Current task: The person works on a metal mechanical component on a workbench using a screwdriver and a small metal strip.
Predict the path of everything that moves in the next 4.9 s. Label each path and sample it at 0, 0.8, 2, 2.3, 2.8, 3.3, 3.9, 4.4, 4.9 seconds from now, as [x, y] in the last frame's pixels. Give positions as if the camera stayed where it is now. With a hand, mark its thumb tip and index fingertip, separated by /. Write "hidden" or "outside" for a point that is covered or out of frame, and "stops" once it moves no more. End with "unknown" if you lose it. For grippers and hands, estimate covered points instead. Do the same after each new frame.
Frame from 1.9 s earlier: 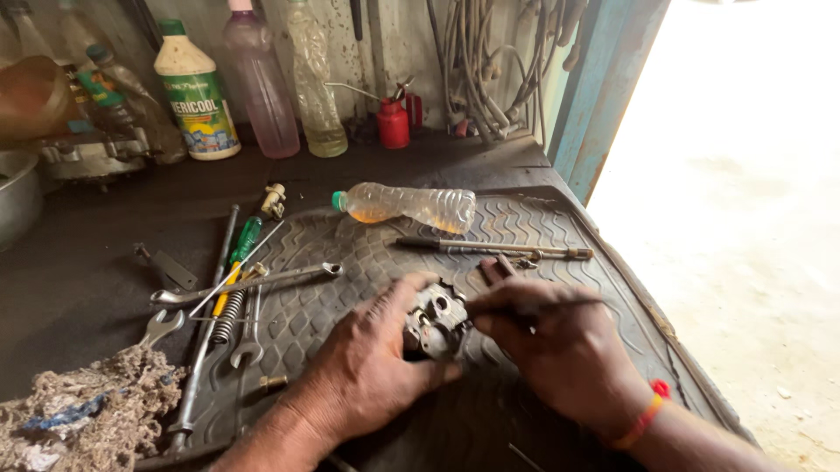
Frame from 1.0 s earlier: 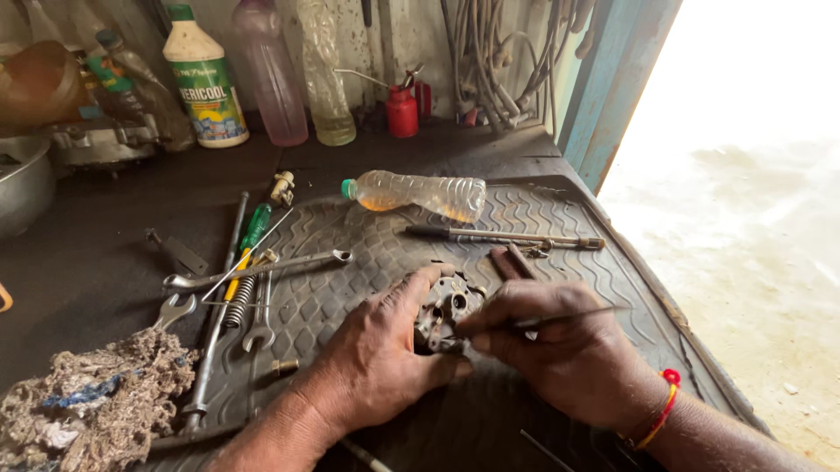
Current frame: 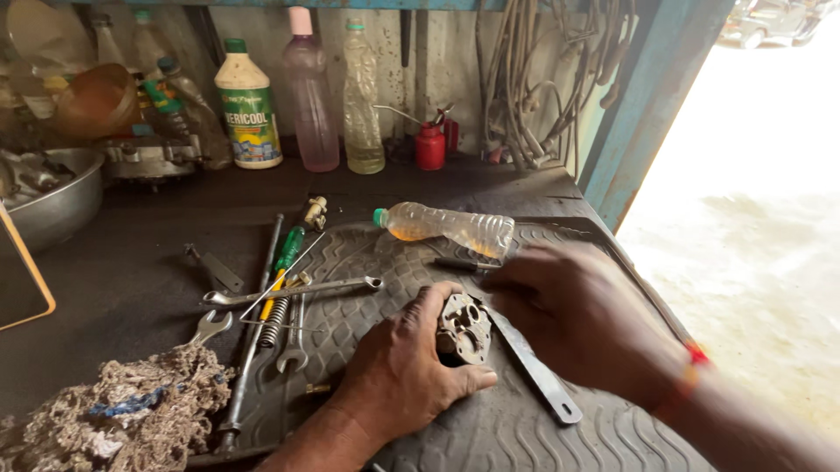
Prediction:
round metal mechanical component: [462, 329] [484, 319] [470, 342] [466, 340] [483, 372] [490, 376] stops
green and yellow screwdriver: [282, 269] [288, 267] [623, 347] [602, 354] [786, 328] [688, 419] outside [688, 415] [679, 379]
left hand: [493, 375]/[456, 289] [510, 356]/[477, 282] [493, 396]/[472, 312] [487, 397]/[467, 305] [505, 436]/[480, 327] [511, 439]/[488, 335] [512, 435]/[476, 336] [520, 433]/[488, 329] [520, 430]/[489, 332]
right hand: [499, 299]/[490, 285] [289, 372]/[258, 366] [774, 366]/[760, 348] [703, 407]/[689, 391] [626, 338]/[613, 326] [542, 414]/[543, 401] [548, 471]/[516, 446] [532, 417]/[522, 406] [543, 399]/[533, 380]

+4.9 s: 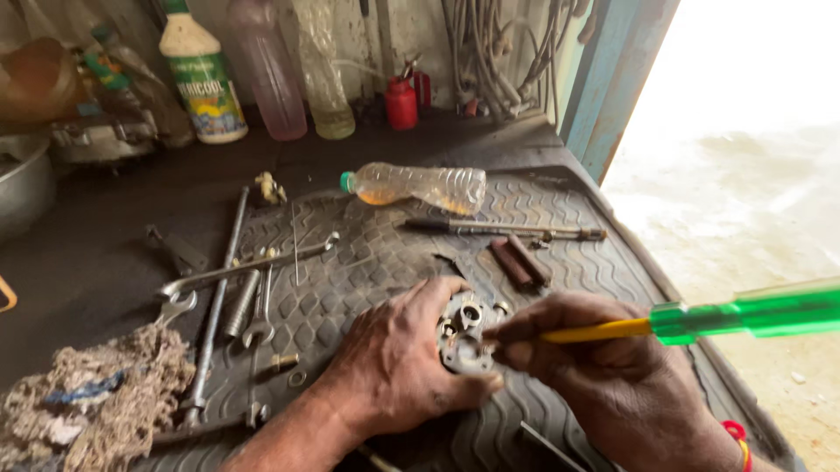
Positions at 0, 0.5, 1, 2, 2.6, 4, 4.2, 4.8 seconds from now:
green and yellow screwdriver: [654, 325] [647, 340] [655, 370] [655, 383] [638, 375] [641, 308] [643, 326] [656, 340]
right hand: [522, 356]/[511, 338] [521, 355]/[509, 336] [514, 386]/[509, 378] [521, 389]/[513, 378] [515, 376]/[503, 367] [513, 343]/[505, 337] [508, 345]/[497, 331] [517, 357]/[500, 333]

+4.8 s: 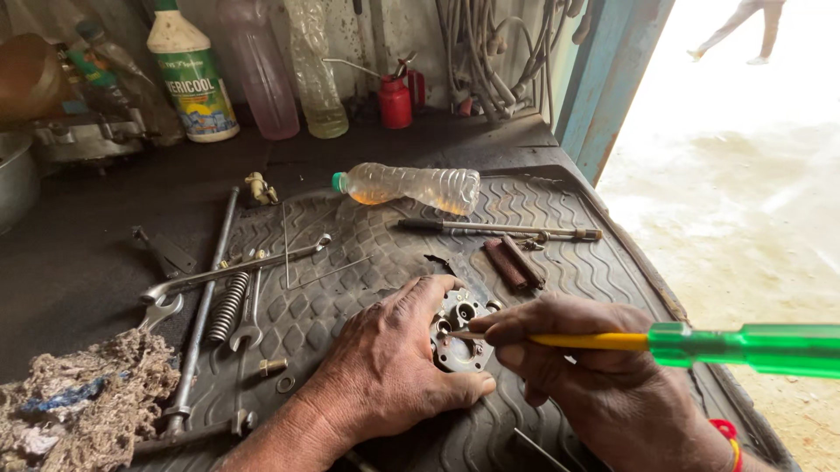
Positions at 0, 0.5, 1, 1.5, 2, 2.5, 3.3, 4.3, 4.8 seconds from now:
round metal mechanical component: [461, 330] [464, 332] [467, 330] [466, 328] [466, 331] [464, 326] [440, 326] [435, 336] [445, 337]
green and yellow screwdriver: [651, 342] [662, 349] [665, 330] [662, 353] [685, 352] [669, 346] [648, 340] [643, 385] [655, 371]
left hand: [481, 390]/[456, 289] [491, 391]/[458, 285] [485, 390]/[454, 299] [488, 387]/[454, 293] [489, 390]/[459, 296] [487, 386]/[450, 285] [462, 371]/[456, 296] [455, 384]/[447, 280] [473, 392]/[449, 289]
right hand: [511, 359]/[494, 335] [512, 368]/[503, 349] [513, 362]/[500, 340] [525, 359]/[507, 339] [536, 348]/[520, 330] [532, 342]/[520, 324] [520, 337]/[510, 322] [512, 361]/[513, 344] [516, 343]/[510, 325]

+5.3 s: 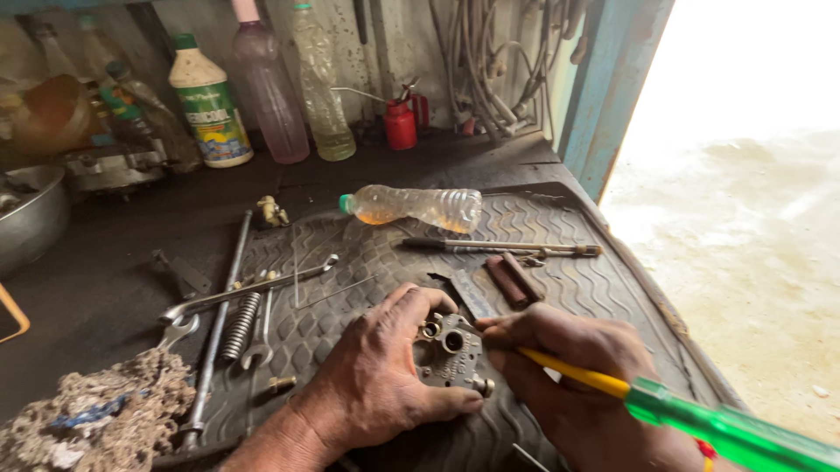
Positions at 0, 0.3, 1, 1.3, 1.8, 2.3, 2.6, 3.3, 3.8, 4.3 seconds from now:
round metal mechanical component: [448, 353] [447, 353] [448, 352] [450, 352] [453, 350] [451, 350] [452, 350] [455, 348] [455, 349] [464, 342]
green and yellow screwdriver: [630, 392] [626, 397] [626, 401] [625, 408] [618, 394] [618, 399] [611, 399] [624, 402] [649, 396] [653, 397]
left hand: [479, 400]/[452, 302] [476, 405]/[447, 307] [479, 411]/[452, 316] [474, 406]/[451, 321] [482, 403]/[451, 311] [484, 406]/[450, 296] [484, 401]/[451, 304] [489, 394]/[450, 299] [480, 399]/[452, 298] [475, 396]/[457, 304]
right hand: [499, 360]/[502, 348] [497, 360]/[504, 351] [493, 362]/[499, 356] [493, 359]/[504, 352] [498, 352]/[500, 342] [498, 358]/[503, 350] [496, 356]/[502, 342] [501, 357]/[512, 348] [525, 353]/[530, 343] [526, 356]/[528, 351]

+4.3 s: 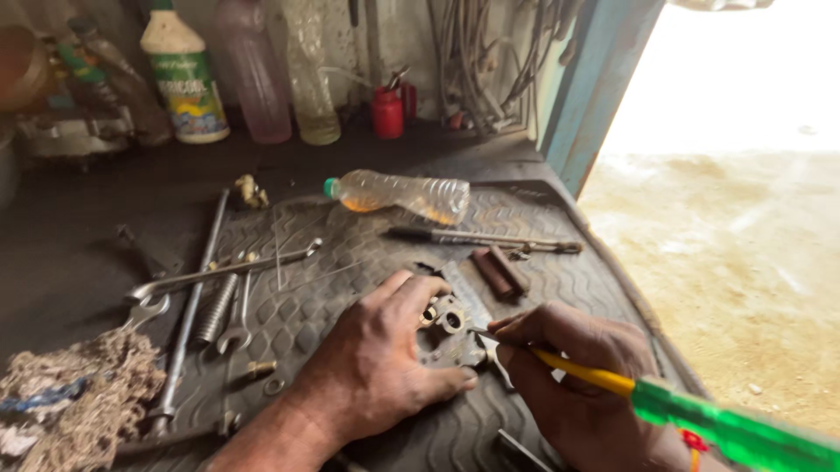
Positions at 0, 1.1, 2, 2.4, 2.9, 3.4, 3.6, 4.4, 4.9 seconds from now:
round metal mechanical component: [448, 334] [422, 329] [401, 326] [404, 318] stops
flat metal strip: [476, 315] [461, 292] [492, 273] [436, 278] [421, 274] [424, 293] [416, 271] [411, 271] [477, 225]
green and yellow screwdriver: [635, 389] [426, 233] stops
small crumpled clear bottle with green cap: [399, 195] [403, 176] [417, 157] stops
left hand: [457, 388]/[441, 296] [428, 390]/[431, 288] [407, 383]/[419, 268] [447, 374]/[405, 277] [440, 357]/[382, 288] [435, 365]/[405, 295] [434, 363]/[412, 278] [421, 373]/[418, 301] [410, 370]/[403, 276]
right hand: [509, 350]/[512, 344] [465, 322]/[491, 310] [494, 281]/[475, 245] [446, 295]/[436, 262] [437, 296]/[418, 267] [441, 310]/[423, 276] [428, 298]/[417, 264] [435, 303]/[419, 264] [491, 248]/[476, 211]

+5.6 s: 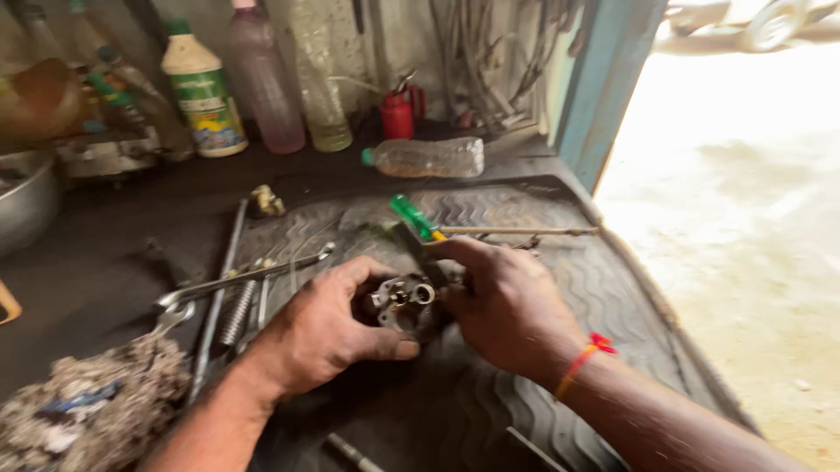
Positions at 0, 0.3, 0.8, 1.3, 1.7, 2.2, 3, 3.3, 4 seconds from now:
round metal mechanical component: [404, 305] [405, 303] [407, 305] [414, 304] [409, 313] [415, 305] [430, 298] [439, 296] [419, 339]
flat metal strip: [430, 266] [442, 279] [434, 280] [441, 273] [422, 283] [443, 293] [495, 250] [487, 252] [482, 245]
left hand: [413, 354]/[406, 295] [419, 344]/[410, 295] [419, 346]/[412, 292] [411, 340]/[425, 291] [403, 305]/[407, 274] [398, 281]/[394, 263] [432, 306]/[428, 245] [429, 291]/[428, 276] [412, 374]/[414, 325]
right hand: [451, 306]/[435, 264] [455, 305]/[438, 271] [460, 309]/[442, 271] [468, 304]/[448, 267] [443, 296]/[419, 264] [455, 297]/[428, 266] [498, 254]/[493, 223] [495, 261]/[492, 235] [493, 263]/[491, 229]

